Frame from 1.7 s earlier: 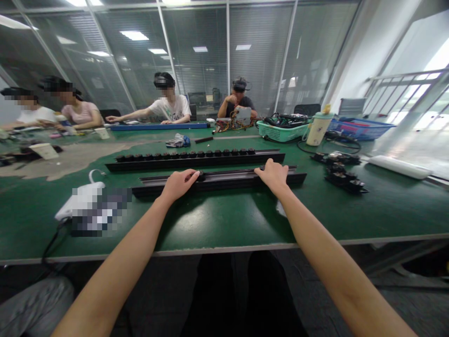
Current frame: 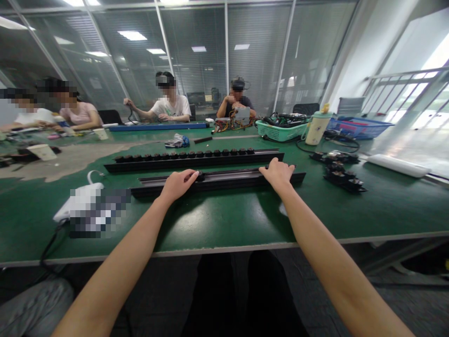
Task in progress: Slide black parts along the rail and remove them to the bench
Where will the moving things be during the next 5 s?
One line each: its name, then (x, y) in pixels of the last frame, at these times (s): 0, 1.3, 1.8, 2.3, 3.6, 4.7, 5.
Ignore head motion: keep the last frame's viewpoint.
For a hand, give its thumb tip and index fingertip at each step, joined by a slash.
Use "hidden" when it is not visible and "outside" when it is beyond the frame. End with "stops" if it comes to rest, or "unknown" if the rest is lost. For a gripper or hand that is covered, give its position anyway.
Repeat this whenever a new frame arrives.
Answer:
right hand: (264, 169)/(273, 166) (268, 168)/(277, 165) (268, 168)/(278, 165) (267, 168)/(278, 165) (271, 168)/(281, 165) (275, 168)/(288, 163) (275, 168)/(288, 164)

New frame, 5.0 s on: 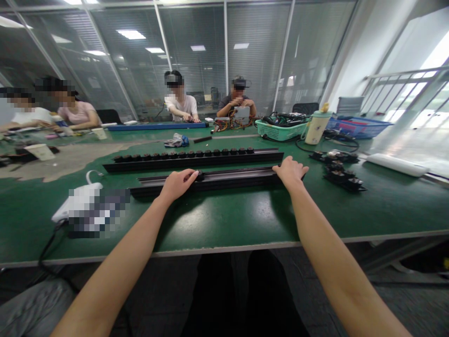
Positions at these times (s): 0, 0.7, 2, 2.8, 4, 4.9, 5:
right hand: (275, 167)/(287, 163) (276, 167)/(288, 163) (280, 166)/(283, 166) (280, 165)/(284, 167) (281, 167)/(287, 168) (286, 166)/(291, 167) (286, 166)/(291, 167)

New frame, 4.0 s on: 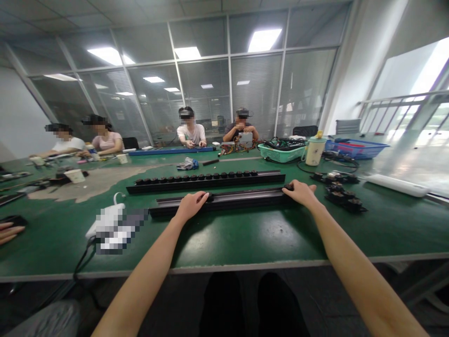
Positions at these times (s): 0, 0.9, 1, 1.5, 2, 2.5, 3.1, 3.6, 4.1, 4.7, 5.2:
small black plastic rail part: (290, 187) (293, 186) (294, 187) (296, 186) (299, 186) (302, 185) (309, 185) (323, 193) stops
right hand: (284, 188)/(289, 189) (288, 188)/(294, 188) (288, 188)/(294, 189) (291, 188)/(296, 189) (293, 187)/(299, 188) (296, 187)/(302, 188) (303, 186)/(309, 187) (324, 191)/(333, 189) (330, 188)/(337, 186) (210, 199)/(205, 191) (205, 200)/(203, 195)

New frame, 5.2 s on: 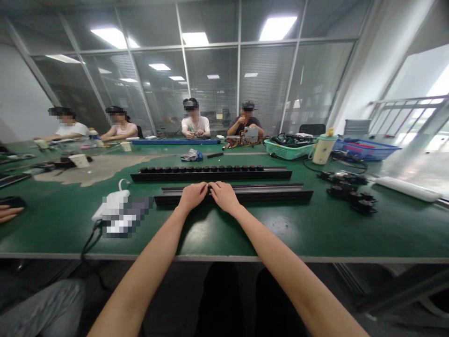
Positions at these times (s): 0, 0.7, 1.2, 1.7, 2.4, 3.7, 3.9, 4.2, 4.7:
right hand: (211, 190)/(209, 185) (213, 191)/(207, 186) (217, 191)/(207, 186) (217, 192)/(208, 190) (219, 192)/(211, 190) (217, 191)/(213, 190) (217, 191)/(213, 190) (217, 191)/(213, 190) (220, 190)/(213, 189)

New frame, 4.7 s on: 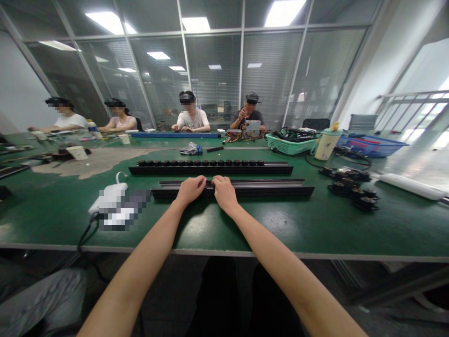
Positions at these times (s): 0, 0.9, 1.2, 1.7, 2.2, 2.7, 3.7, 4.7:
small black plastic rail part: (214, 183) (217, 181) (218, 180) (220, 180) (220, 180) (222, 180) (226, 179) (228, 178)
right hand: (218, 185)/(210, 184) (221, 184)/(214, 183) (220, 184)/(215, 180) (221, 183)/(218, 180) (222, 183)/(219, 180) (225, 184)/(221, 182) (229, 185)/(225, 182) (229, 185)/(226, 182)

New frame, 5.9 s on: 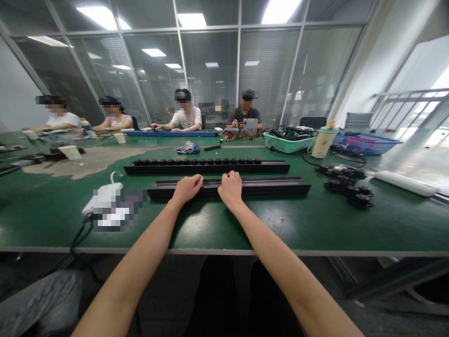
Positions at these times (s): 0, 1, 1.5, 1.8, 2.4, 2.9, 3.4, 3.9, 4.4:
small black plastic rail part: (225, 177) hidden hidden hidden (233, 178) (233, 179) (235, 179) stops
right hand: (226, 184)/(223, 181) (230, 182)/(229, 179) (231, 181)/(230, 179) (232, 182)/(231, 179) (231, 182)/(228, 181) (232, 182)/(227, 179) (235, 180)/(229, 179) stops

